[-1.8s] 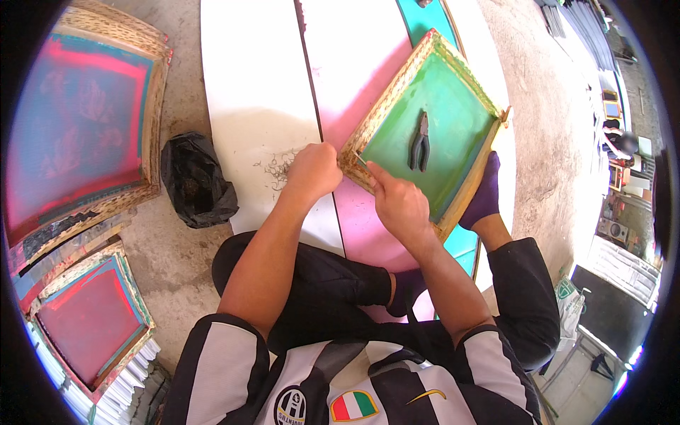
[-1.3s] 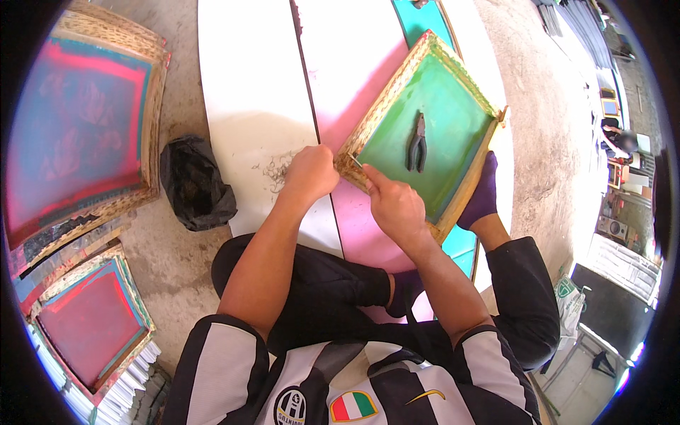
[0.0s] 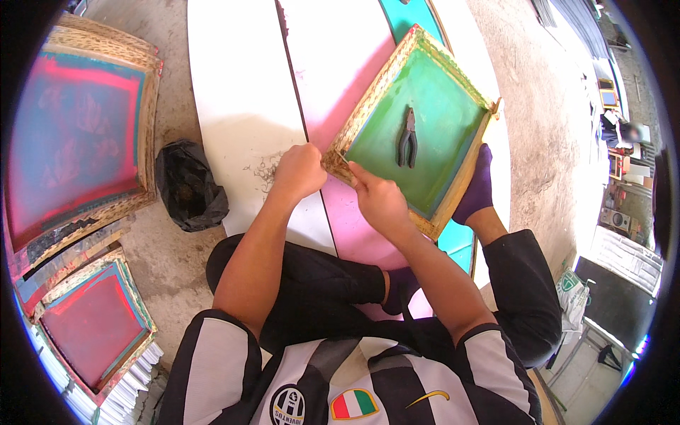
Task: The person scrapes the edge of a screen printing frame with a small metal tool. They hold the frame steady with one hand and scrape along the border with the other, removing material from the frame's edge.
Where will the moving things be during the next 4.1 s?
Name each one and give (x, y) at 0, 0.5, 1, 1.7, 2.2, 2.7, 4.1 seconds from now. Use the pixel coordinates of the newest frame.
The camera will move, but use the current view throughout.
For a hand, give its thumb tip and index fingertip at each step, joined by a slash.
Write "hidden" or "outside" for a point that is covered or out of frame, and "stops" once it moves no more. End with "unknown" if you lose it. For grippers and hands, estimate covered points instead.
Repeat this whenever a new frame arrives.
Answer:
right hand: (357, 183)/(355, 171) (360, 174)/(356, 159) (362, 174)/(358, 161) (365, 182)/(357, 159) (365, 180)/(364, 165) (361, 174)/(356, 166) (370, 174)/(367, 160)

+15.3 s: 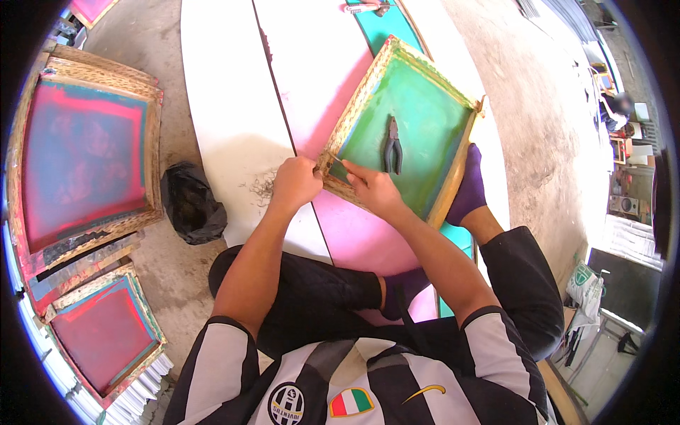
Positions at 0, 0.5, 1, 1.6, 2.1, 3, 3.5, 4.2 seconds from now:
wooden screen printing frame with green mesh: (398, 134) (397, 133) (397, 133) (397, 134) (397, 133) (398, 134) (399, 140) (409, 161)
small screwdriver with red and black handle: (345, 165) (349, 159) (348, 159) (347, 159) (350, 162) (348, 164) (366, 179) (378, 201)
left hand: (317, 173)/(312, 175) (328, 171)/(316, 168) (330, 175)/(318, 172) (332, 176)/(318, 175) (330, 175)/(319, 171) (324, 174)/(316, 174) (325, 171)/(313, 167) (333, 188)/(322, 177)
right hand: (349, 177)/(346, 164) (355, 174)/(352, 157) (355, 175)/(352, 159) (351, 171)/(348, 155) (358, 174)/(352, 160) (348, 172)/(345, 157) (363, 191)/(375, 189) (373, 210)/(383, 208)

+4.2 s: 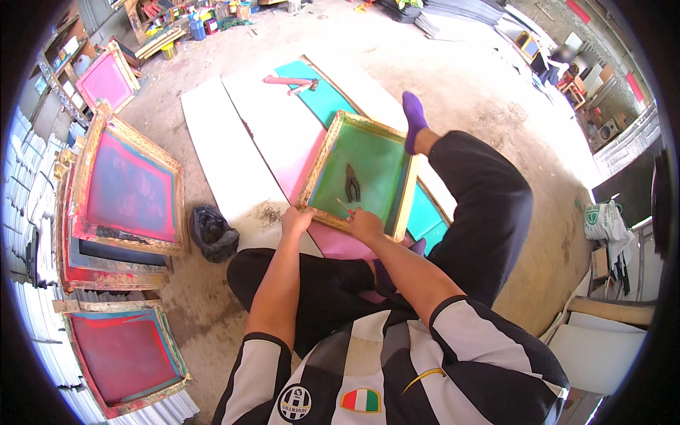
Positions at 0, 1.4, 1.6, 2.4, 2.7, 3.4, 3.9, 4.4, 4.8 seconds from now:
small screwdriver with red and black handle: (350, 211) (328, 196) stops
left hand: (314, 211)/(305, 208) (302, 217)/(293, 210) (303, 214)/(293, 209) (298, 207)/(290, 204) stops
right hand: (349, 219)/(357, 217) (334, 203)/(328, 192) (332, 203)/(325, 193) (328, 195)/(321, 187) (327, 198)/(320, 190) (326, 194)/(319, 183) (327, 198)/(321, 192) (326, 194)/(319, 196) (325, 192)/(321, 191)

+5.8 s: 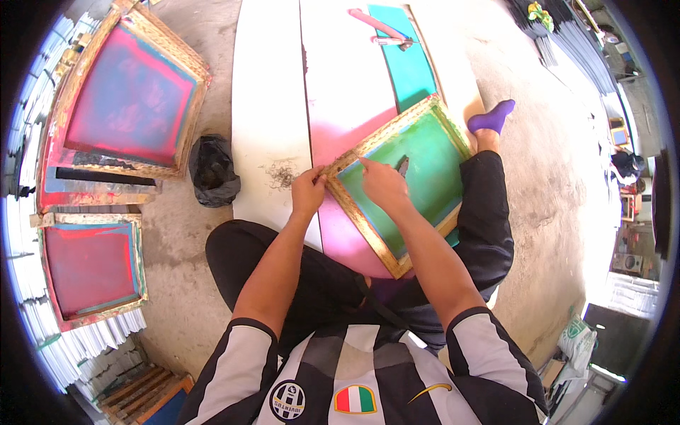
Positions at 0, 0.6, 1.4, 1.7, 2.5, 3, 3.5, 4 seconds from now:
right hand: (368, 172)/(364, 161) (361, 174)/(360, 164) (368, 177)/(364, 164) (364, 172)/(362, 158) (365, 179)/(364, 165) (358, 182)/(359, 173) (360, 175)/(360, 162) (368, 172)/(357, 169)

